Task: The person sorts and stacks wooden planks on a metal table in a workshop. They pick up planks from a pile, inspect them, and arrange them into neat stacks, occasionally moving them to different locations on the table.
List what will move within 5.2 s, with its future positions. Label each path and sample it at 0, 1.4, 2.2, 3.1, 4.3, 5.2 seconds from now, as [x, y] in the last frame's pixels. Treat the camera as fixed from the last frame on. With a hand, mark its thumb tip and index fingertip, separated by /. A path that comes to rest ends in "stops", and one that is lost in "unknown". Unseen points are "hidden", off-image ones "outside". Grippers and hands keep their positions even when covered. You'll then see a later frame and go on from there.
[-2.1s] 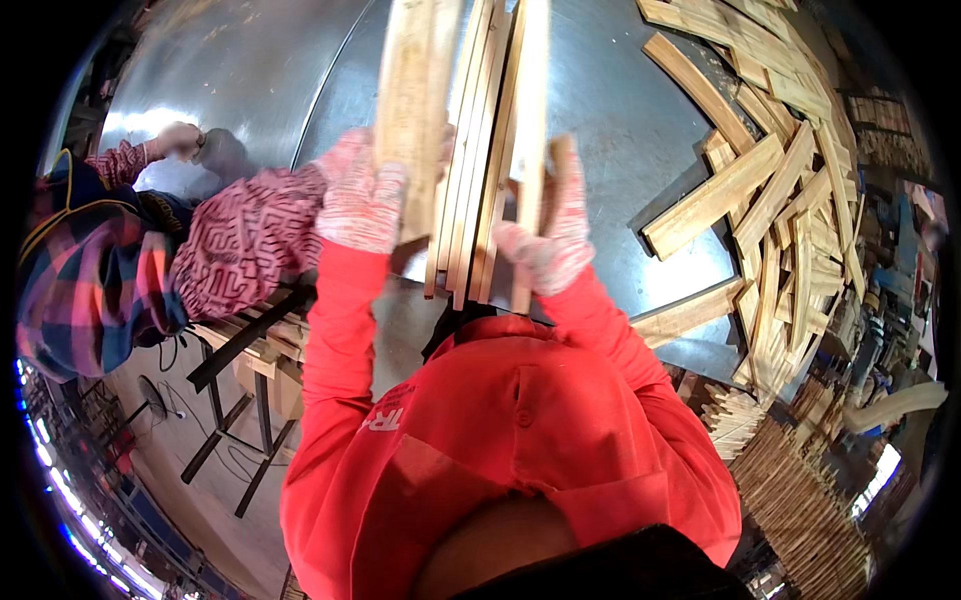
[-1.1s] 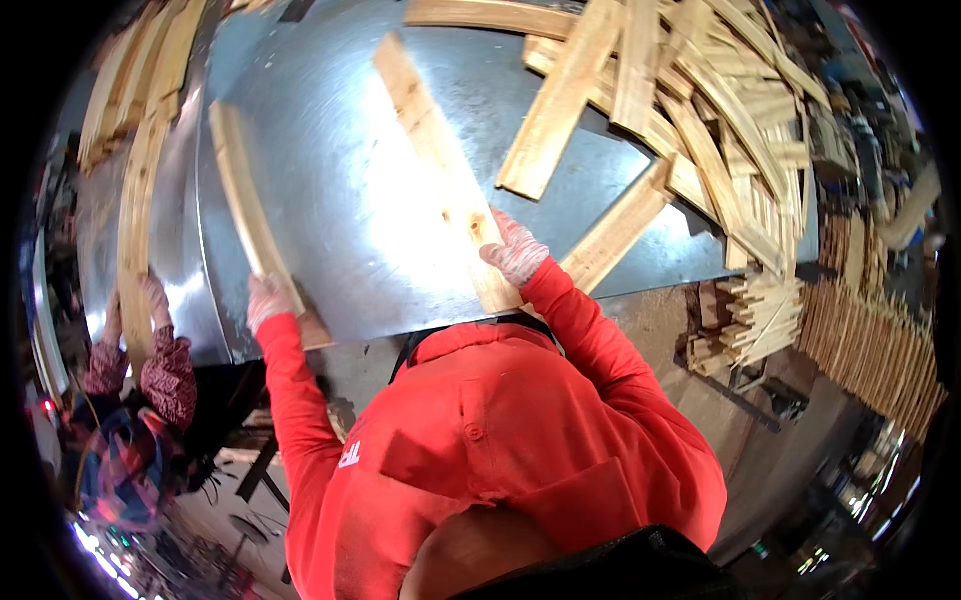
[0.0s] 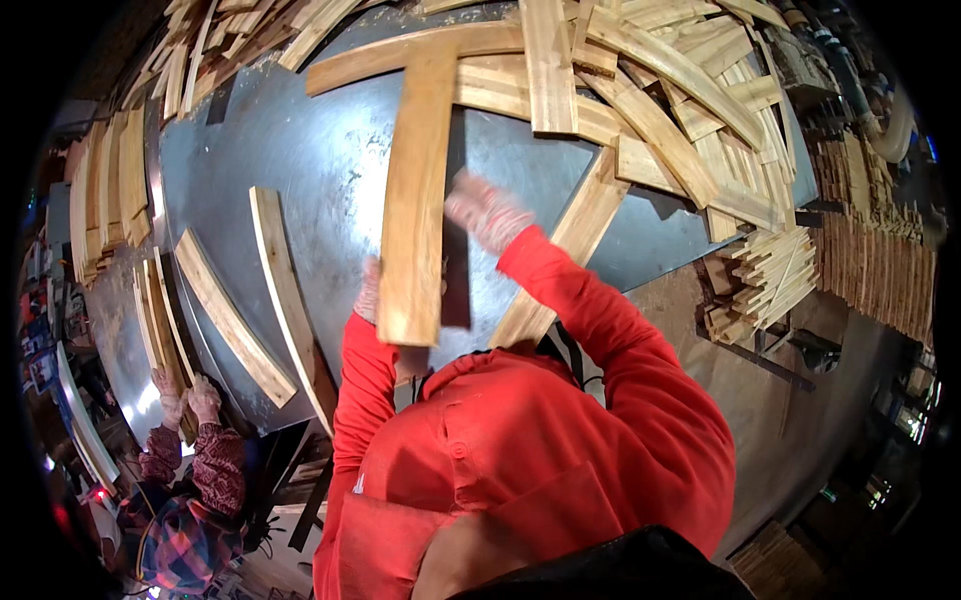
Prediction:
wide wooden plank: [417, 195] [466, 162] [261, 233] [411, 207] [393, 208] [392, 262]
pale wooden plank: [548, 60] [497, 229] [277, 303] [432, 202] [417, 208] [405, 260]
light wooden plank: [568, 247] [568, 247] [452, 276] [439, 199] [431, 201] [423, 259]
curved wooden plank: [420, 48] [420, 48] [420, 48] [420, 48] [455, 88] [495, 191]
left hand: [382, 270]/[408, 258] [490, 276]/[495, 269] [324, 337]/[299, 325] [474, 285]/[405, 272] [465, 303]/[398, 297] [453, 299]/[383, 287]
right hand: [454, 186]/[476, 148] [524, 264]/[536, 210] [534, 266]/[481, 205] [481, 197]/[488, 146] [519, 138]/[522, 87] [501, 224]/[471, 236]

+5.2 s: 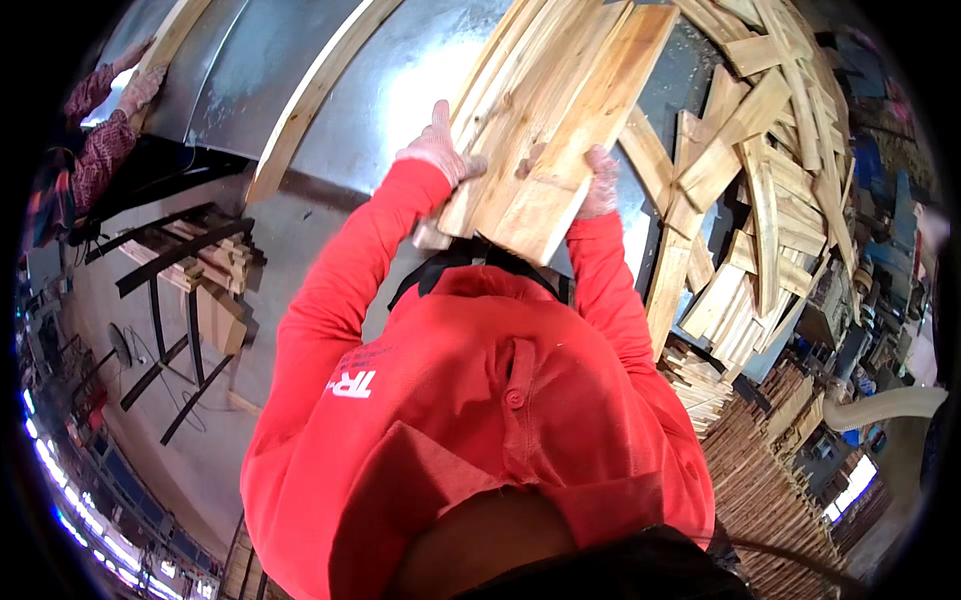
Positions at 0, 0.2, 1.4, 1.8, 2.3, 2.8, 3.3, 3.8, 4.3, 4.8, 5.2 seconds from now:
knotted wooden plank: [312, 87] [312, 87] [312, 87] [340, 39] [258, 27] [266, 233] [449, 79] [362, 33] stops
wide wooden plank: [473, 90] [487, 65] [392, 50] [371, 58] [371, 58] hidden hidden hidden hidden hidden hidden
pale wooden plank: [490, 97] [503, 71] [408, 52] [385, 64] [385, 64] hidden hidden hidden hidden hidden hidden
light wooden plank: [510, 108] [521, 88] [423, 54] [391, 65] [391, 65] hidden hidden hidden hidden hidden hidden
curved wooden plank: [589, 132] [570, 111] [538, 114] [572, 100] outside [557, 106] [460, 88] [373, 42] [383, 46] stops
tan wooden plank: hidden hidden hidden hidden hidden [775, 123] [775, 123] [773, 68] [553, 43] [587, 85] [482, 38]
knotted wooden plank: hidden hidden hidden hidden hidden hidden [692, 61] [692, 61] [691, 63] [588, 87] [495, 51]
broad curved wooden plank: hidden hidden hidden hidden hidden hidden hidden hidden [775, 78] [715, 34] [631, 12]
left hand: [482, 165]/[434, 104] [459, 153]/[415, 87] [385, 157]/[335, 111] [286, 132]/[269, 123] [265, 153]/[255, 147] [326, 320]/[315, 322] [430, 208]/[397, 190] [337, 130]/[310, 109] [538, 106]/[532, 96] [578, 98]/[574, 103] [491, 101]/[463, 89]
right hand: [596, 146]/[551, 136] [531, 135]/[517, 130] [487, 144]/[550, 106] [608, 98]/[578, 55] outside [576, 97]/[557, 100] [552, 57]/[562, 59] [743, 122]/[739, 105] [712, 99]/[736, 64] [649, 40]/[671, 27] [666, 89]/[698, 70]

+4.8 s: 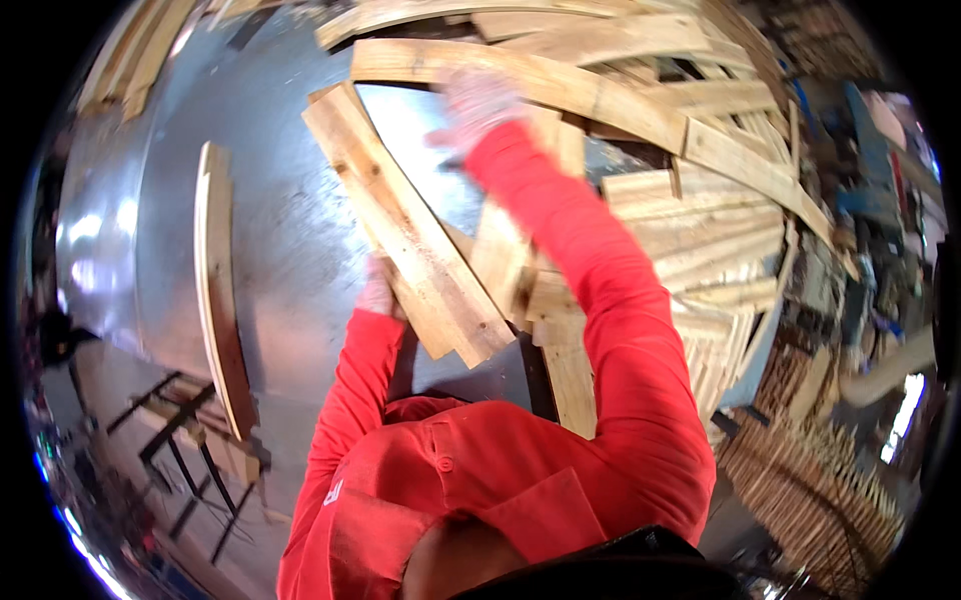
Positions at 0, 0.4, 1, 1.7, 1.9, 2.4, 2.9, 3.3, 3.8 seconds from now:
tan wooden plank: [383, 247] [281, 247] [255, 253] [255, 253] [255, 253] [275, 261] [261, 271] [261, 271] hidden
knotted wooden plank: [408, 225] [307, 238] [269, 253] [269, 253] [269, 253] [285, 262] [275, 252] hidden hidden
broad curved wooden plank: [518, 78] [408, 119] [403, 213] [95, 133] hidden hidden hidden hidden hidden
light wooden plank: hidden hidden [547, 201] [429, 239] [427, 245] [427, 245] [302, 202] [285, 215] [237, 275]
pinkish wooden plank: hidden hidden [615, 258] [615, 258] [504, 251] [495, 282] [470, 90] [493, 145] [441, 212]
left hand: [392, 254]/[405, 246] [321, 291]/[302, 282] [328, 312]/[288, 291] [94, 142]/[84, 149] [214, 165]/[209, 152] [295, 302]/[266, 264] [337, 290]/[307, 257] [312, 291]/[272, 265] [246, 318]/[216, 309]
right hand: [447, 136]/[478, 93] [486, 186]/[526, 131] [451, 266]/[451, 240] [410, 265]/[433, 220] [448, 272]/[510, 226] [483, 257]/[529, 195] [483, 129]/[495, 56] [508, 204]/[528, 122] [461, 196]/[421, 212]

